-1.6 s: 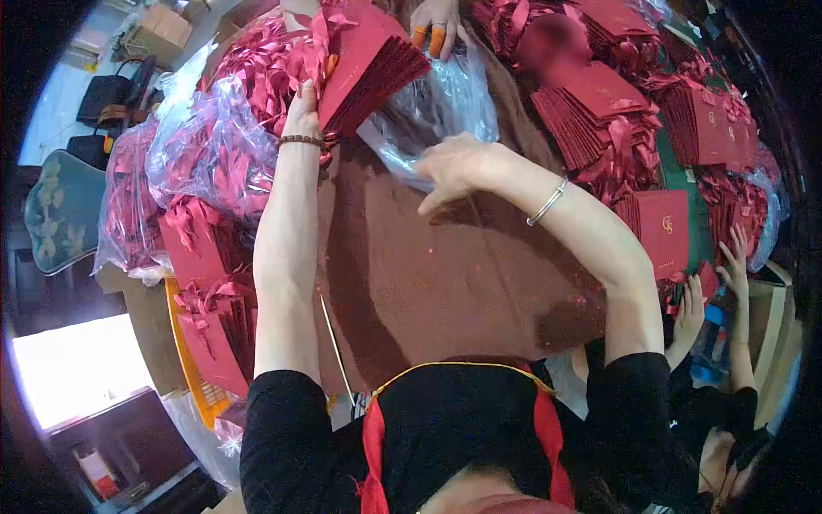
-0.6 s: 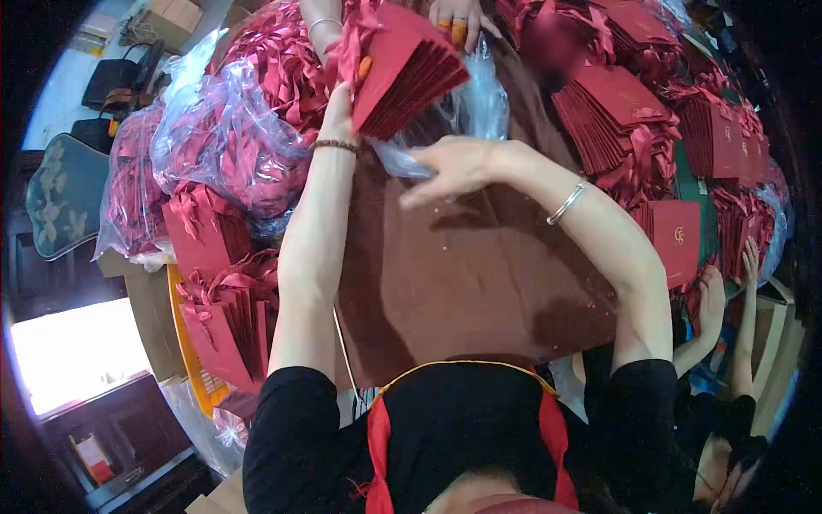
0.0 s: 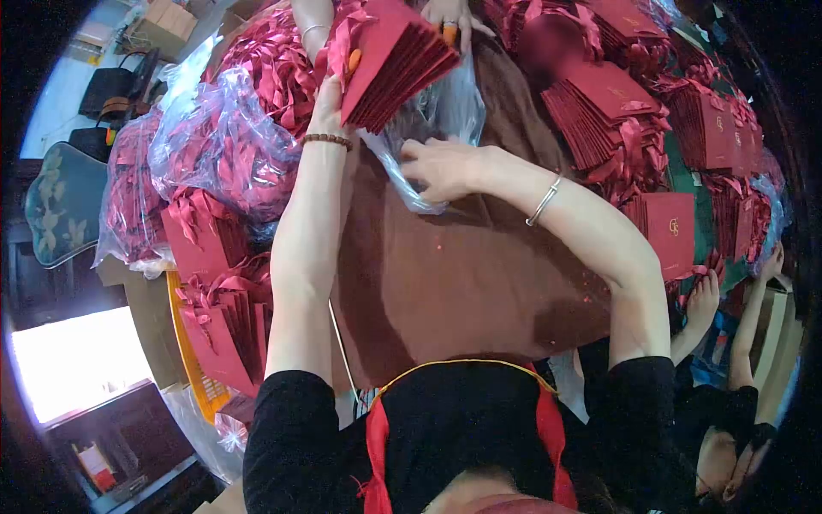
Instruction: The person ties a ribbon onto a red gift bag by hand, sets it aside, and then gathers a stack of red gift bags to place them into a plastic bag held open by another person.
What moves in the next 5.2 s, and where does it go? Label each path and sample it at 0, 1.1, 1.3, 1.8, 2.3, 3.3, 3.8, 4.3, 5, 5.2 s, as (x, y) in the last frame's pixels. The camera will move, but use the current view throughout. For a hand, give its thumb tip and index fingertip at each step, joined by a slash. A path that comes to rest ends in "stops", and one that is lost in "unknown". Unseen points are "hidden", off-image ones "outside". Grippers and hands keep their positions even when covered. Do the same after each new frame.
stack of red gift bags: (389, 64) (396, 40) (370, 32) (299, 68) (463, 72) (461, 101) (439, 93) stops
clear plastic bag: (430, 126) (425, 116) (422, 104) (431, 99) (416, 162) (454, 165) (442, 171) stops
left hand: (343, 62)/(358, 51) (352, 16)/(376, 6) (321, 19)/(346, 12) (236, 70)/(254, 49) (419, 61)/(434, 59) (425, 90)/(409, 89) (420, 97)/(380, 92) (431, 89)/(409, 89) (440, 88)/(436, 70) (445, 96)/(443, 79)
right hand: (424, 196)/(408, 178) (395, 197)/(411, 169) (407, 197)/(422, 174) (439, 184)/(437, 159) (415, 183)/(426, 165) (495, 167)/(487, 167) (442, 164)/(440, 146) (445, 154)/(452, 124) (444, 157)/(451, 127) (441, 149)/(457, 128)

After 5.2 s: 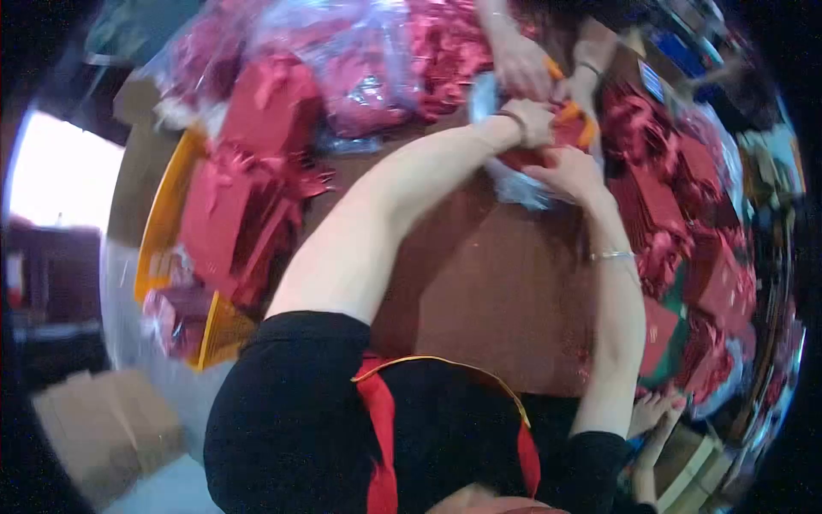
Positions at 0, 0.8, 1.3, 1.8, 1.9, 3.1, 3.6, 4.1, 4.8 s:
stack of red gift bags: (238, 225) (233, 245) (247, 256) (242, 271) (262, 273) (505, 334) (490, 308) (493, 307) (495, 300)
left hand: (544, 136)/(547, 123) (215, 203)/(228, 192) (227, 228)/(232, 202) (213, 248)/(201, 178) (223, 249)/(210, 156) (531, 321)/(616, 242) (627, 290)/(631, 208) (530, 238)/(575, 165) (473, 301)/(444, 178)
right hand: (526, 171)/(542, 164) (270, 231)/(282, 182) (264, 256)/(308, 203) (261, 281)/(326, 202) (291, 291)/(375, 201) (549, 288)/(584, 255) (550, 269)/(577, 250) (538, 267)/(563, 251) (555, 266)/(566, 252)

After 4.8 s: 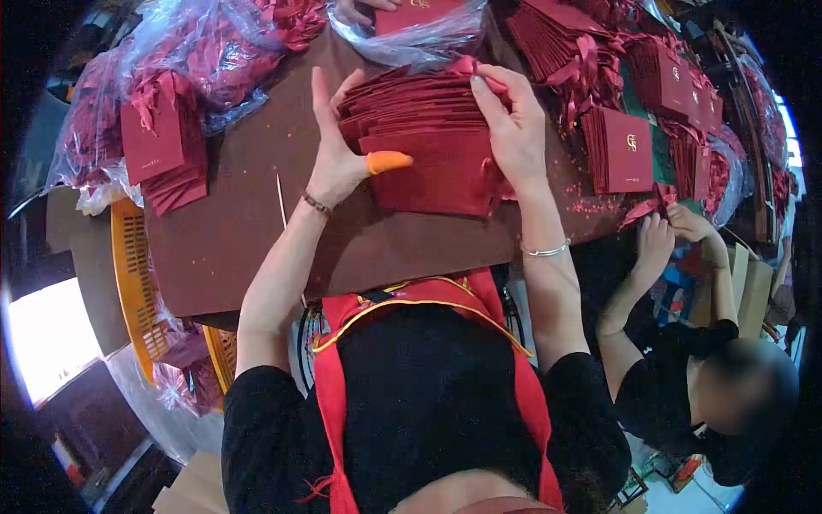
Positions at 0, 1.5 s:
stack of red gift bags: (424, 141) (458, 132)
left hand: (407, 162)/(318, 70) (441, 162)/(373, 78)
right hand: (473, 86)/(478, 70) (534, 61)/(490, 40)

